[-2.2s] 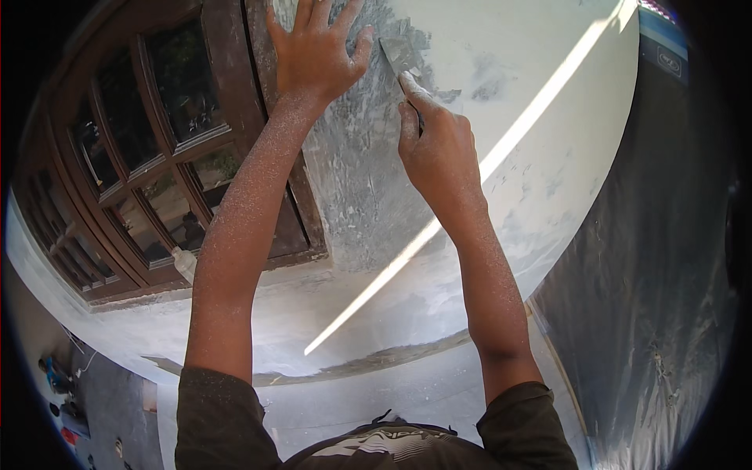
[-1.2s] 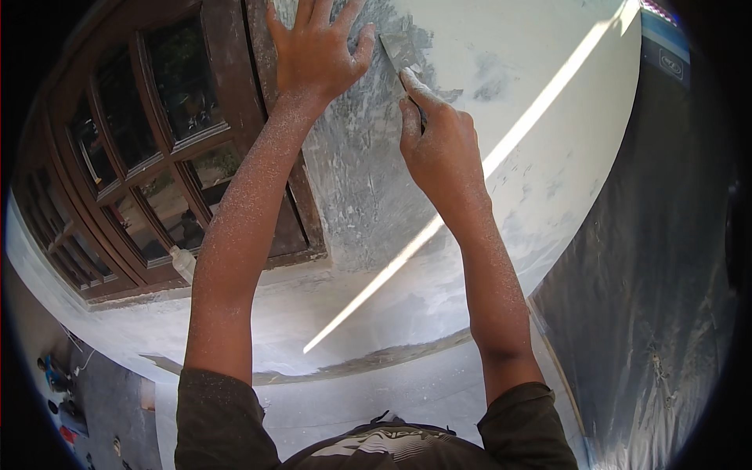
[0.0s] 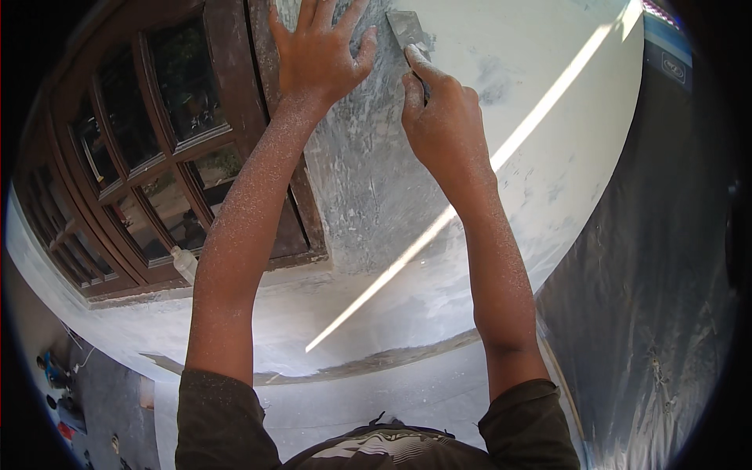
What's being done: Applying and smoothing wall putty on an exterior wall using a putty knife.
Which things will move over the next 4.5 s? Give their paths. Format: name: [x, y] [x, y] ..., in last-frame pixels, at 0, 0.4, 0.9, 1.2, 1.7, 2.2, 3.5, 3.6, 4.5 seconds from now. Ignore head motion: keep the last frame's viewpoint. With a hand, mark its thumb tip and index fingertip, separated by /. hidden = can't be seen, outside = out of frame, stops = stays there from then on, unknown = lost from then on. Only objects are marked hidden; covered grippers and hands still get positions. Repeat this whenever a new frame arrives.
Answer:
metal putty knife with dark handle: [410, 45] [411, 48] [413, 62] [407, 65] [411, 35] [408, 50] [415, 35] [411, 51] [415, 30]
right hand: [412, 85]/[408, 59] [414, 91]/[410, 67] [414, 105]/[414, 78] [408, 107]/[408, 81] [415, 72]/[409, 47] [412, 88]/[410, 66] [418, 80]/[414, 55] [414, 94]/[407, 66] [415, 71]/[413, 49]

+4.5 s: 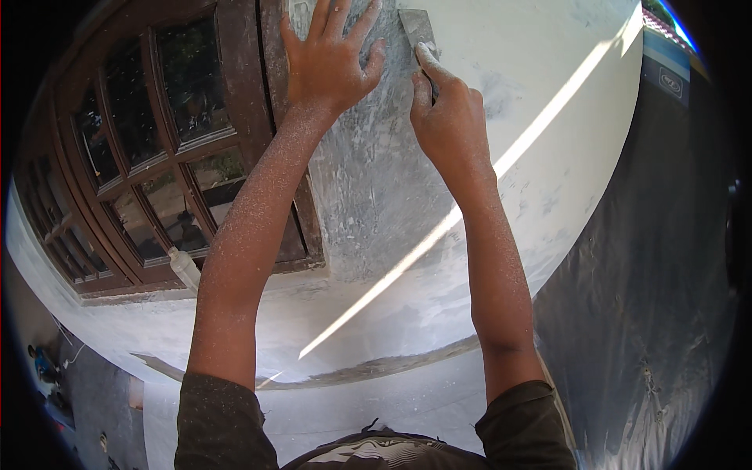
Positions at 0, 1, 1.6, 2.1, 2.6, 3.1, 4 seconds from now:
metal putty knife with dark handle: [422, 42] [418, 28] [424, 36] [416, 30] [416, 57] [421, 76] [430, 46]
left hand: [371, 54]/[368, 5] [368, 54]/[365, 6] [373, 55]/[370, 8] [378, 49]/outside [373, 52]/outside [372, 50]/outside [382, 53]/[384, 6]
right hand: [420, 83]/[419, 61] [417, 68]/[415, 46] [424, 74]/[421, 52] [414, 72]/[413, 48] [415, 101]/[413, 76] [420, 113]/[418, 86] [428, 80]/[428, 55]

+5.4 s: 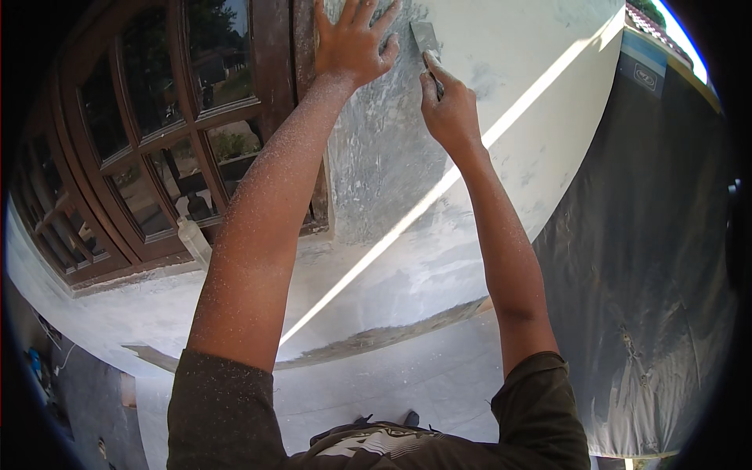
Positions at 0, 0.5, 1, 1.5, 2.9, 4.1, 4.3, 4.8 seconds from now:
metal putty knife with dark handle: [429, 51] [427, 36] [425, 47] [426, 28] [420, 48] [431, 20] [423, 45] [430, 21]
right hand: [425, 77]/[425, 54] [426, 64]/[425, 46] [423, 71]/[421, 51] [424, 58]/[422, 40] [420, 67]/[419, 47] [427, 47]/[428, 28] [419, 68]/[418, 49] [429, 51]/[427, 32]

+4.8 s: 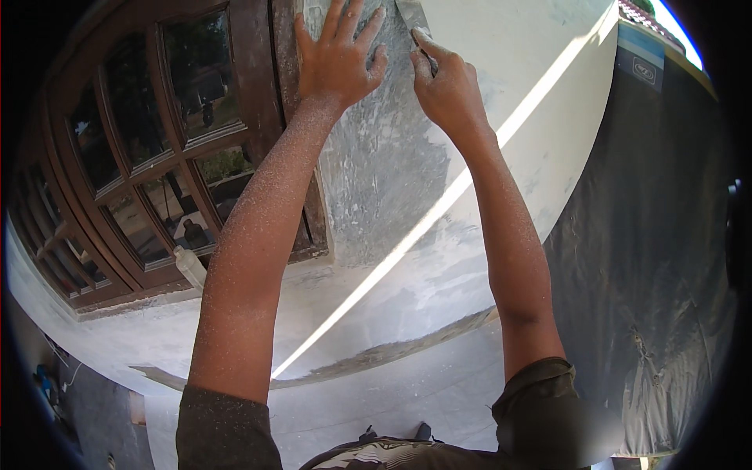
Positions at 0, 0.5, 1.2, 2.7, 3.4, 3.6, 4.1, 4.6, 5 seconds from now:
metal putty knife with dark handle: [418, 28] [411, 50] [406, 52] [418, 23] [418, 24] [419, 40] [419, 23] [407, 54] [412, 55]
right hand: [419, 62]/[416, 41] [412, 75]/[411, 54] [406, 75]/[407, 54] [417, 50]/[418, 29] [416, 54]/[416, 33] [412, 62]/[413, 39] [422, 58]/[419, 37] [411, 81]/[408, 58] [409, 80]/[411, 57]

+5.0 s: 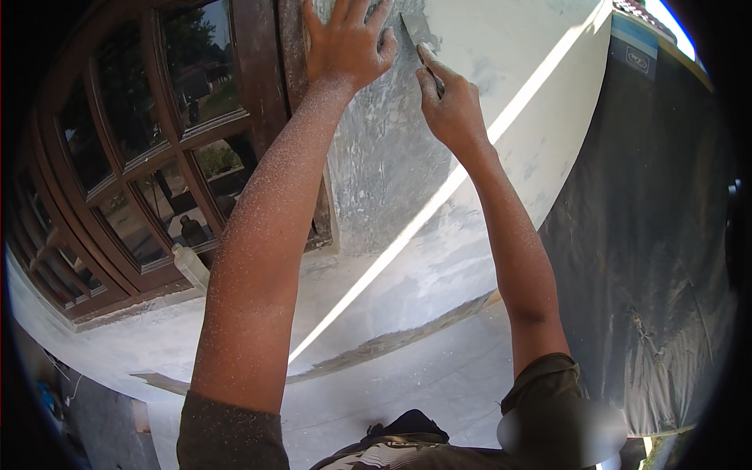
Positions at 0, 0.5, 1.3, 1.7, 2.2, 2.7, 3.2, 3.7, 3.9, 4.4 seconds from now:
metal putty knife with dark handle: [422, 42] [428, 43] [429, 36] [428, 43] [428, 51] [429, 29] [429, 40] [431, 19] [430, 30] [433, 13]
right hand: [419, 67]/[420, 44] [428, 80]/[427, 57] [429, 69]/[430, 45] [425, 75]/[425, 52] [429, 78]/[427, 55] [432, 63]/[429, 41] [428, 68]/[426, 45] [432, 51]/[430, 29] [428, 57]/[427, 35] [432, 44]/[431, 23]

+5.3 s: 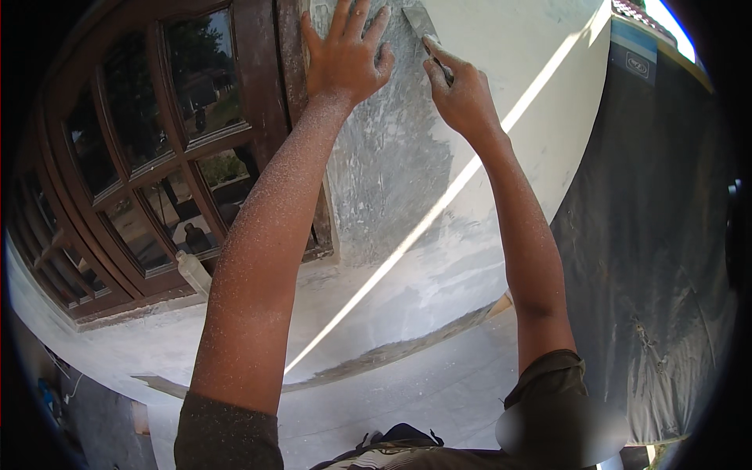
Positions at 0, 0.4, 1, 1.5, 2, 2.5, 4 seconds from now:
metal putty knife with dark handle: [427, 35] [424, 40] [423, 66] [432, 51] [427, 39] [429, 51] [428, 19]
right hand: [427, 63]/[425, 40] [425, 75]/[423, 52] [425, 95]/[423, 70] [426, 85]/[424, 60] [426, 70]/[424, 47] [430, 76]/[429, 53] [430, 50]/[429, 30]

